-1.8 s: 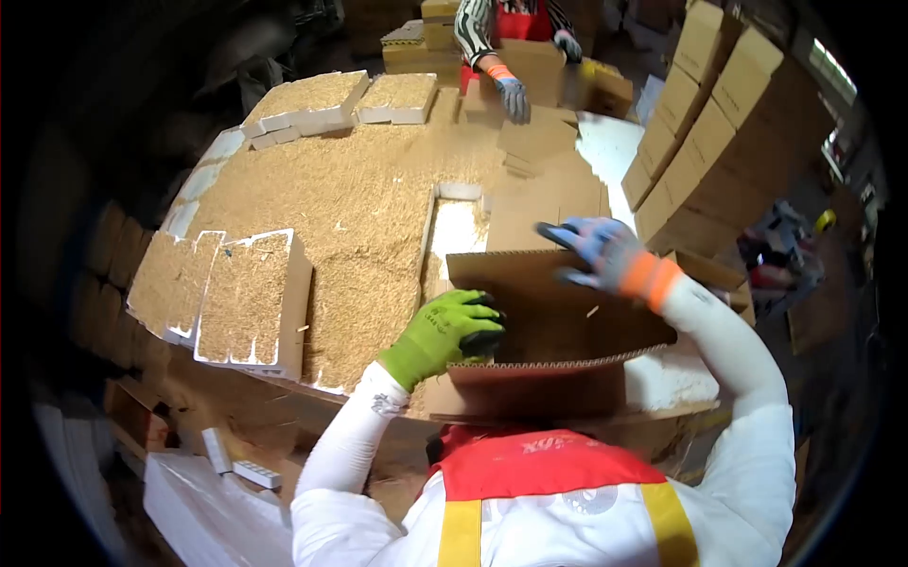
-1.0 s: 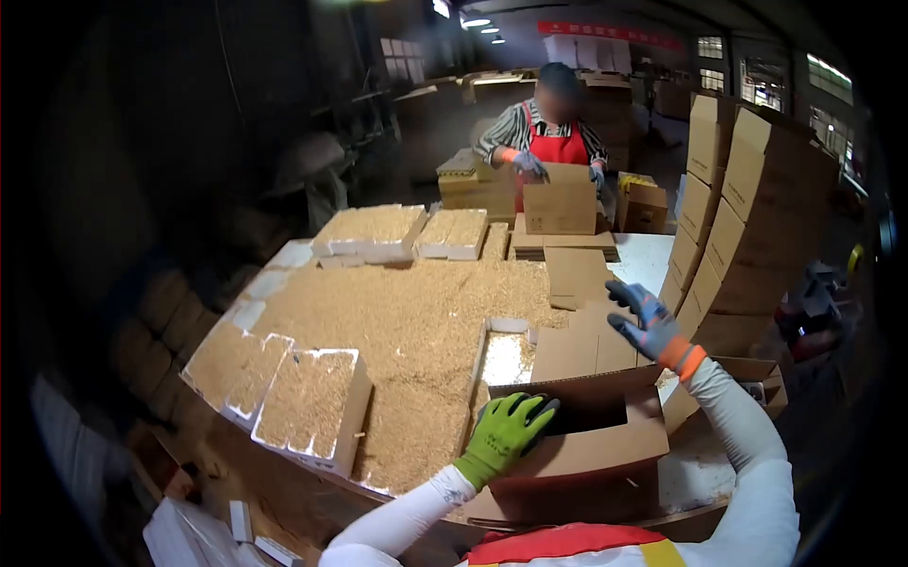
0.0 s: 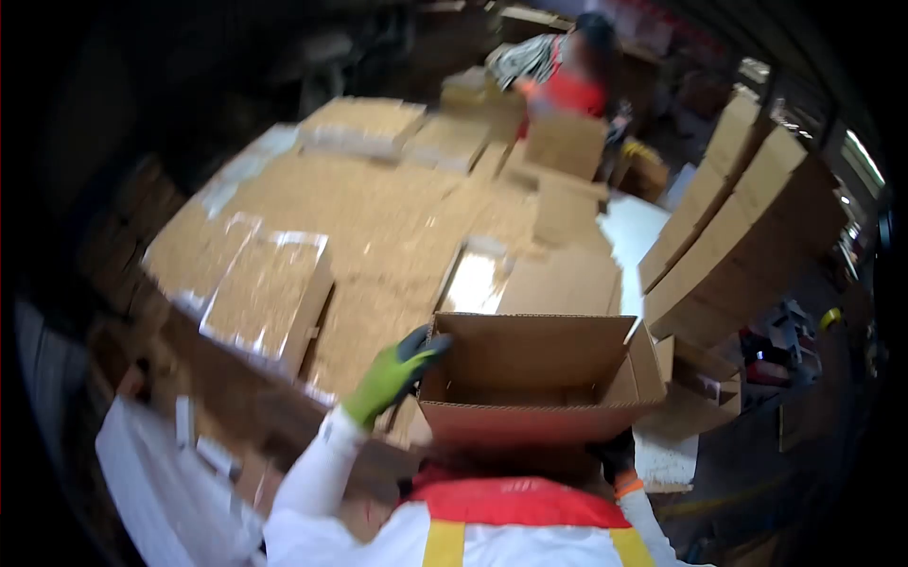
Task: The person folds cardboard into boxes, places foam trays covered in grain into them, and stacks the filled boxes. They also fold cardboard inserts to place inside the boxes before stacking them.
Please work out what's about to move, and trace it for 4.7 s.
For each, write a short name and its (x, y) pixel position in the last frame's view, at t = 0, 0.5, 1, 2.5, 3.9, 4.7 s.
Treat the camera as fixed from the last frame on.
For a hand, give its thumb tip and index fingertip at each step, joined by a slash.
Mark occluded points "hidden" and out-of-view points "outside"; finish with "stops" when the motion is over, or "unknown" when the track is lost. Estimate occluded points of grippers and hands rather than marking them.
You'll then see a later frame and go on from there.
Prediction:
brown cardboard box: (536, 386) (525, 406) (486, 432) (527, 410) (535, 412) (535, 412)
grain-covered foam tray: (284, 301) (284, 301) (291, 304) (525, 420) (521, 405) hidden
grain-covered foam tray: (376, 333) (376, 333) (376, 333) (376, 333) (402, 307) (556, 409)
left hand: (442, 343)/(445, 337) (465, 382)/(445, 359) (464, 385)/(454, 360) (465, 388)/(452, 353) (303, 331)/(323, 315) (475, 345)/(488, 333)
right hand: (591, 444)/(609, 414) (521, 277)/(514, 257) (296, 249)/(314, 256) (580, 425)/(611, 401) (582, 362)/(567, 354) (646, 404)/(647, 381)

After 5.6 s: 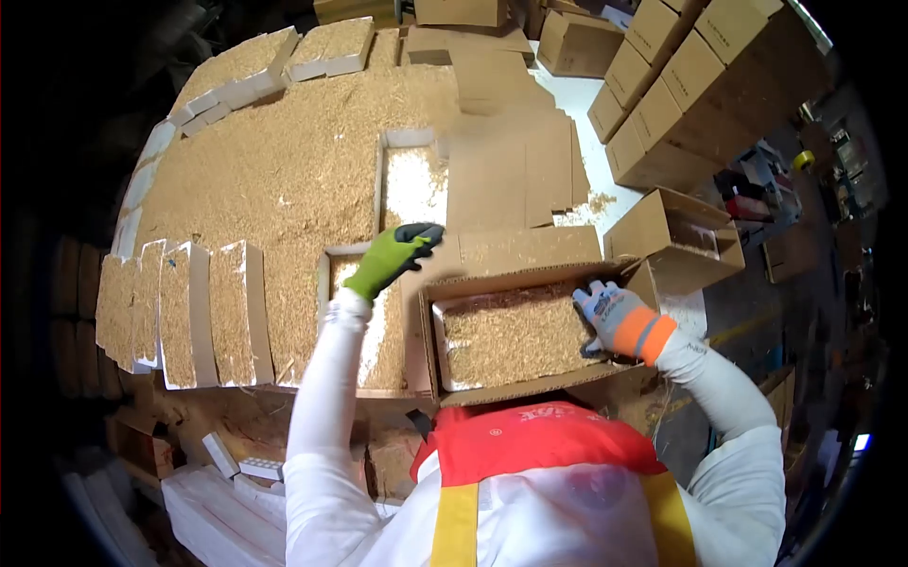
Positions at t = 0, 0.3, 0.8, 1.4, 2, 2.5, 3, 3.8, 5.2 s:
brown cardboard box: (522, 335) (522, 335) (522, 335) (522, 335) (522, 335) (522, 335) (522, 335) (589, 279) (706, 225)
cardboard insert sheet: (487, 177) (492, 183) (595, 216) (563, 262) (576, 288) (542, 340) (517, 346) (606, 276) (718, 223)
left hand: (438, 232)/(438, 233) (463, 203)/(443, 195) (484, 225)/(490, 177) (510, 265)/(533, 245) (511, 316)/(541, 292) (491, 384)/(518, 364) (436, 366)/(410, 318) (444, 303)/(447, 293) (720, 230)/(697, 206)
right hand: (586, 350)/(583, 299) (587, 342)/(592, 299) (673, 266)/(704, 203) (603, 271)/(613, 241) (620, 290)/(630, 270) (603, 368)/(596, 346) (579, 364)/(580, 334) (693, 262)/(682, 246) (757, 254)/(754, 247)

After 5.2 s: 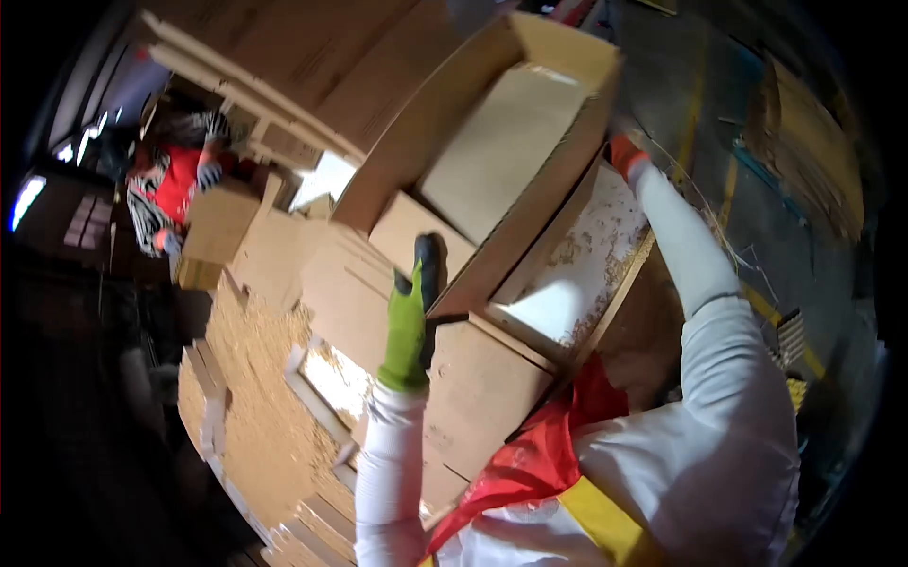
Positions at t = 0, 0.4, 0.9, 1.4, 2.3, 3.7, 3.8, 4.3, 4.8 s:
brown cardboard box: (490, 177) (500, 165) (459, 212) (453, 194) stops
cardboard insert sheet: (504, 149) (517, 125) (525, 91) hidden hidden (307, 461) (307, 461) hidden hidden
brown cardboard box: (475, 404) (475, 404) (475, 404) (373, 490) outside outside outside outside (346, 552)
left hand: (439, 268)/(419, 238) (445, 270)/(466, 261) (431, 329)/(419, 317) (420, 504)/(412, 500) (347, 501)/(291, 489) (358, 536)/(339, 526) (358, 536)/(340, 521) (339, 536)/(302, 540) outside/(306, 557)
right hand: (596, 88)/(589, 78) (606, 131)/(590, 118) (611, 151)/(604, 141) (508, 386)/(504, 363) (327, 481)/(323, 443) (423, 534)/(400, 501) (396, 533)/(395, 498) (308, 442)/(285, 412) (360, 488)/(411, 472)

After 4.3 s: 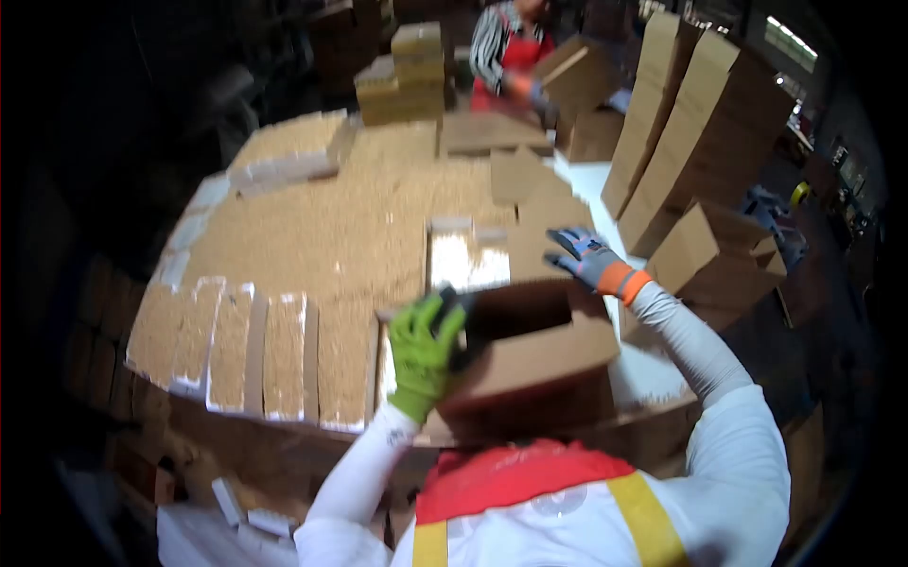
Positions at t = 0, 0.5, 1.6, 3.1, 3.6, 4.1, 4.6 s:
brown cardboard box: (525, 361) (543, 349) (484, 383) (488, 386) (484, 370) stops
grain-covered foam tray: (402, 259) (402, 259) (402, 259) (509, 344) (473, 364) (460, 375) (482, 382)
left hand: (474, 341)/(465, 299) (507, 373)/(447, 316) (388, 363)/(372, 345) (388, 342)/(391, 320) (397, 344)/(398, 348) (401, 345)/(392, 338) (317, 426)/(303, 419)
right hand: (553, 257)/(557, 227) (646, 302)/(625, 340) (412, 277)/(399, 255) (550, 307)/(523, 293) (480, 340)/(472, 318) (482, 361)/(473, 344) (496, 391)/(452, 374)

